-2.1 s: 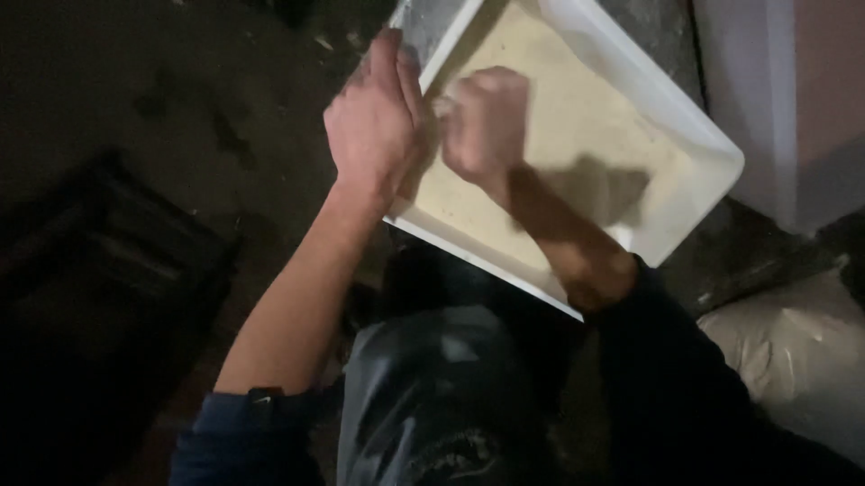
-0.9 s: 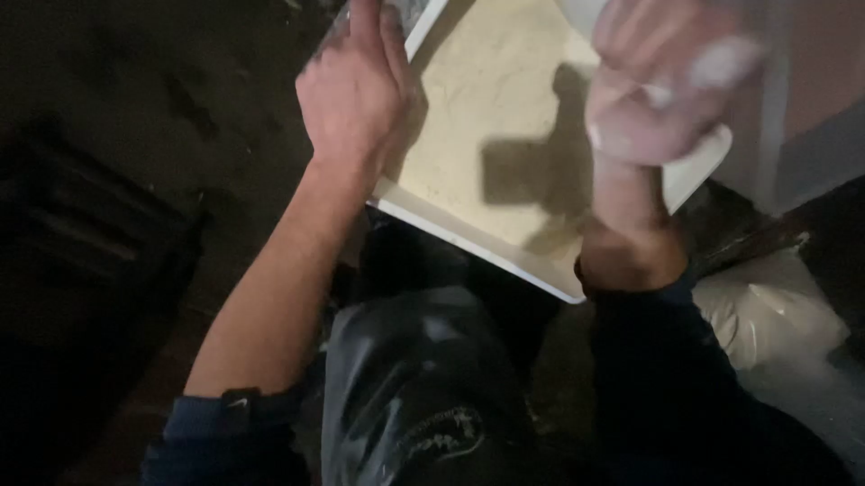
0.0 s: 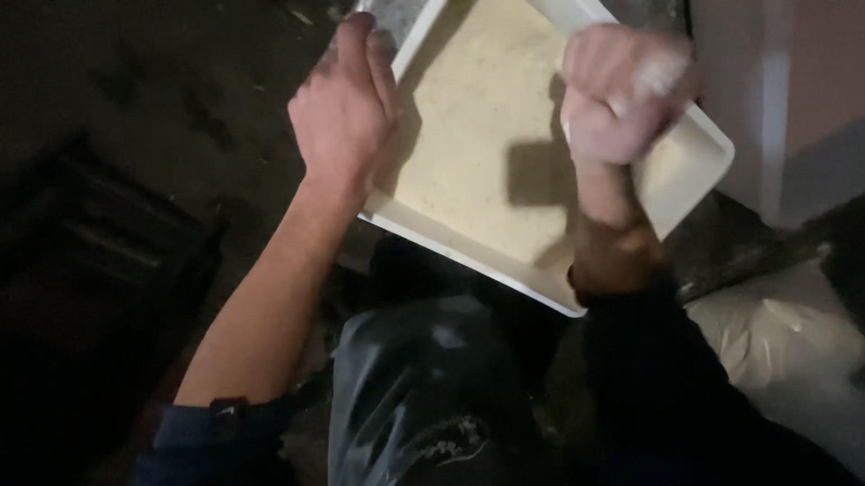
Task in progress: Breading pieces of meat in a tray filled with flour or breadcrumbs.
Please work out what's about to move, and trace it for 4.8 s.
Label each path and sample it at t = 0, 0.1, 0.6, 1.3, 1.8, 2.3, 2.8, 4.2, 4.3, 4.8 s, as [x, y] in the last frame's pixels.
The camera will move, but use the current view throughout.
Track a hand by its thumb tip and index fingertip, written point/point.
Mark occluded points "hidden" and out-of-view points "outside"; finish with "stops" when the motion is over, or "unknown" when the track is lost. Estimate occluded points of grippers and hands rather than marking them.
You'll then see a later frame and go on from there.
white plastic tray of breadcrumbs: [530, 135] [527, 113] [533, 122] [534, 132] [523, 131] [540, 116] [540, 122] [539, 129] [544, 123] [546, 113]
left hand: [371, 38]/[361, 16] [363, 33]/[353, 13] [368, 33]/[358, 11] [368, 28]/[357, 1] [370, 44]/[365, 27] [368, 24]/[368, 32] [371, 43]/[374, 53] [374, 42]/[367, 40] [373, 40]/[365, 26] [364, 18]/outside
right hand: [626, 86]/[594, 107] [597, 84]/[571, 105] [475, 94]/[479, 123] [574, 79]/[575, 112] [527, 73]/[527, 102] [478, 125]/[481, 146] [430, 185]/[454, 204] [436, 90]/[451, 73] [438, 77]/[451, 64] [446, 29]/outside

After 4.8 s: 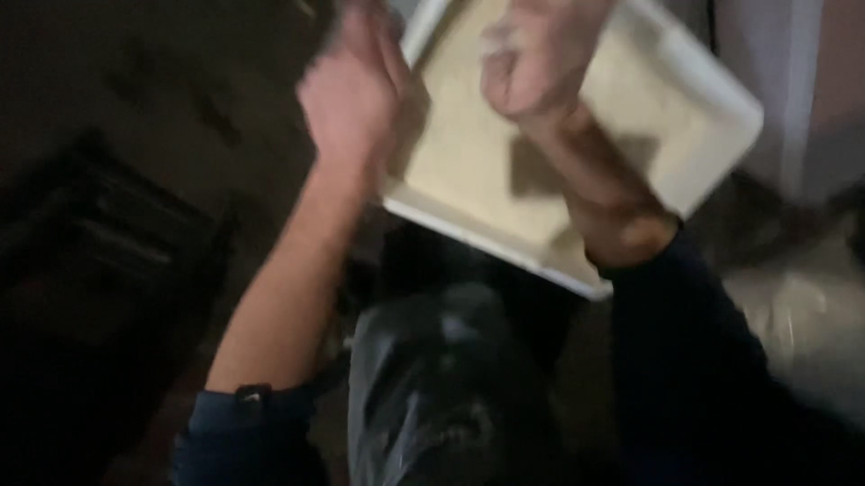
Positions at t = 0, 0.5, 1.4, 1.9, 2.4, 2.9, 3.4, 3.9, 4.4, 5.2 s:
white plastic tray of breadcrumbs: [557, 119] [557, 120] [549, 140] [563, 150] [558, 156] stops
thin breaded meat cutlet: hidden hidden hidden hidden [581, 154] [585, 128] [574, 183] [624, 211] [753, 272] [847, 205]
left hand: [376, 30]/[371, 9] [389, 43]/[371, 9] [407, 293]/[391, 257] [494, 227]/[506, 193] [514, 173]/[529, 139] [581, 160]/[548, 160] [577, 166]/[555, 155] [634, 200]/[624, 163] [788, 263]/[789, 194] unknown
right hand: [457, 38]/[474, 9] [569, 72]/[577, 79] [686, 192]/[691, 173] [617, 193]/[633, 192] [609, 185]/[614, 197] [550, 192]/[555, 193] [611, 236]/[620, 213] [640, 246]/[648, 226] [617, 247]/[620, 227] [443, 178]/[451, 115]

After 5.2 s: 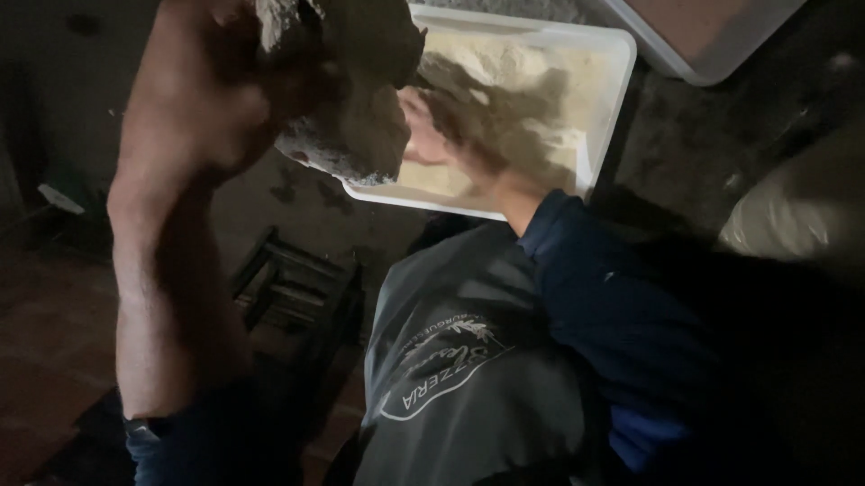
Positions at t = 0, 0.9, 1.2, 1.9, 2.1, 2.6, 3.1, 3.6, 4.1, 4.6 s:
thin breaded meat cutlet: [354, 88] [340, 63] [336, 64] [335, 78] [334, 78] [345, 79] [359, 89] [356, 91] [346, 94] [359, 98]
left hand: [299, 77]/[260, 2] [311, 44]/outside [310, 40]/[301, 3] [275, 75]/[269, 56] [303, 61]/[300, 41] [329, 38]/[328, 25] [355, 64]/[350, 39] [341, 64]/[334, 43] [318, 55]/[309, 37] [354, 73]/[346, 47]
right hand: [406, 162]/[399, 120] [397, 119]/[407, 85] [436, 105]/[449, 76] [415, 114]/[412, 78] [375, 142]/[356, 97] [461, 134]/[468, 87] [457, 181]/[444, 163] [539, 141]/[523, 134] [494, 140]/[474, 126] [492, 165]/[491, 118]

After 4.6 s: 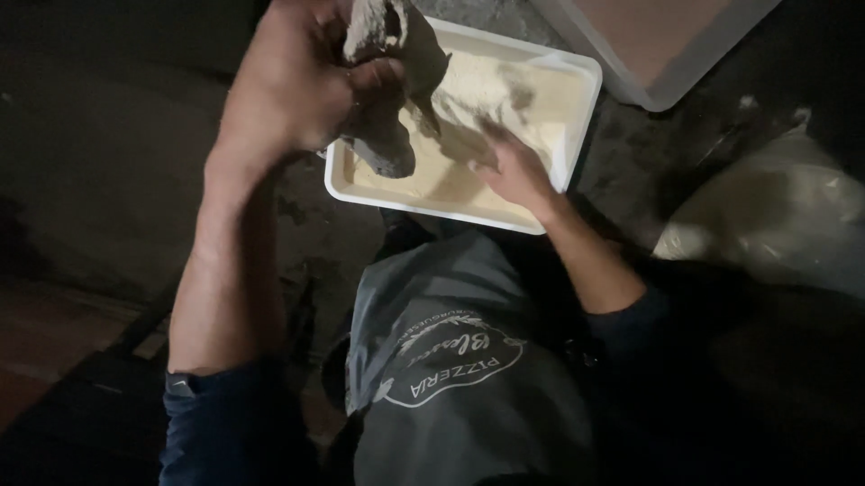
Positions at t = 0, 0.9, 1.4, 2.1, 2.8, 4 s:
white plastic tray of breadcrumbs: [462, 121] [462, 121] [462, 121] [462, 121] [448, 116] [438, 121]
thin breaded meat cutlet: [399, 84] [465, 121] [465, 135] [457, 126] [451, 131] [444, 126]
left hand: [401, 59]/[390, 34] [408, 133]/[412, 115] [401, 146]/[400, 141] [391, 110]/[371, 89] [351, 97]/[318, 75] [347, 96]/[330, 91]
right hand: [473, 171]/[474, 127] [567, 117]/[569, 101] [552, 118]/[553, 104] [484, 195]/[477, 185] [411, 100]/[408, 77] [452, 77]/[450, 62]

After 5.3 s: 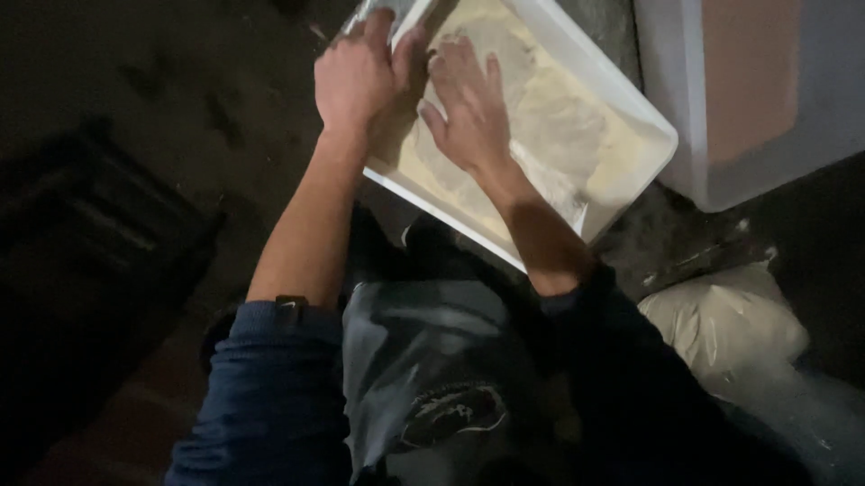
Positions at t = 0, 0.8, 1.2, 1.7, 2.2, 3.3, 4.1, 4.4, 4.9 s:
white plastic tray of breadcrumbs: [511, 121] [526, 121] [519, 131] [521, 130] [517, 123] [520, 150] [523, 135] stops
left hand: [412, 40]/[387, 23] [405, 36]/[386, 15] [405, 39]/[387, 30] [403, 39]/[385, 37] [401, 32]/[381, 35] [399, 41]/[383, 45] [394, 51]/[378, 67] [390, 48]/[378, 63] [384, 50]/[378, 62]
right hand: [422, 110]/[433, 64] [422, 126]/[440, 58] [588, 153]/[595, 154] [612, 107]/[624, 95] [583, 146]/[588, 144] [532, 210]/[541, 198] [533, 240]/[543, 236] [514, 232]/[530, 231] [532, 225]/[531, 223]

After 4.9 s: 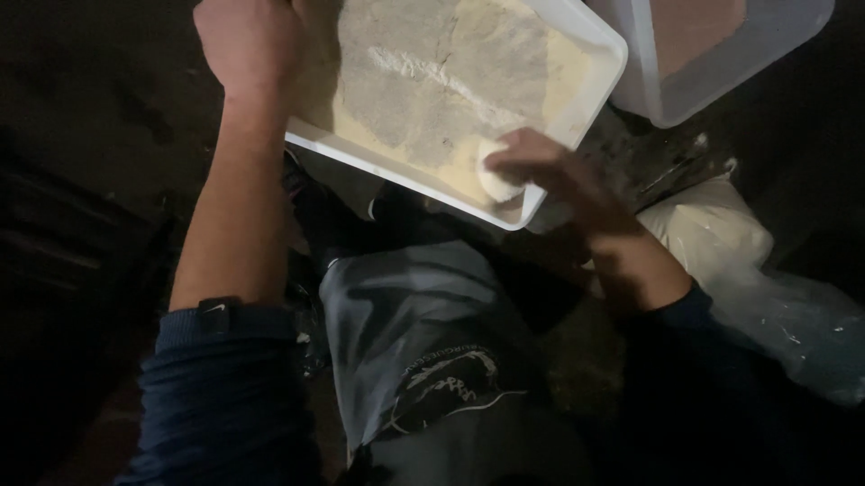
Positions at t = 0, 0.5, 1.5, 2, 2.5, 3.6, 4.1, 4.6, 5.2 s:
white plastic tray of breadcrumbs: [451, 68] [454, 65] [446, 66] [446, 51] [449, 61] [436, 60] [429, 62] [432, 60] [437, 53]
left hand: outside/[277, 1] outside/[285, 4] outside outside outside outside outside outside outside
right hand: [486, 170]/[486, 169] [540, 110]/[552, 85] [532, 46]/[541, 37] [475, 49]/[486, 33] [323, 58]/[316, 28] outside outside outside outside

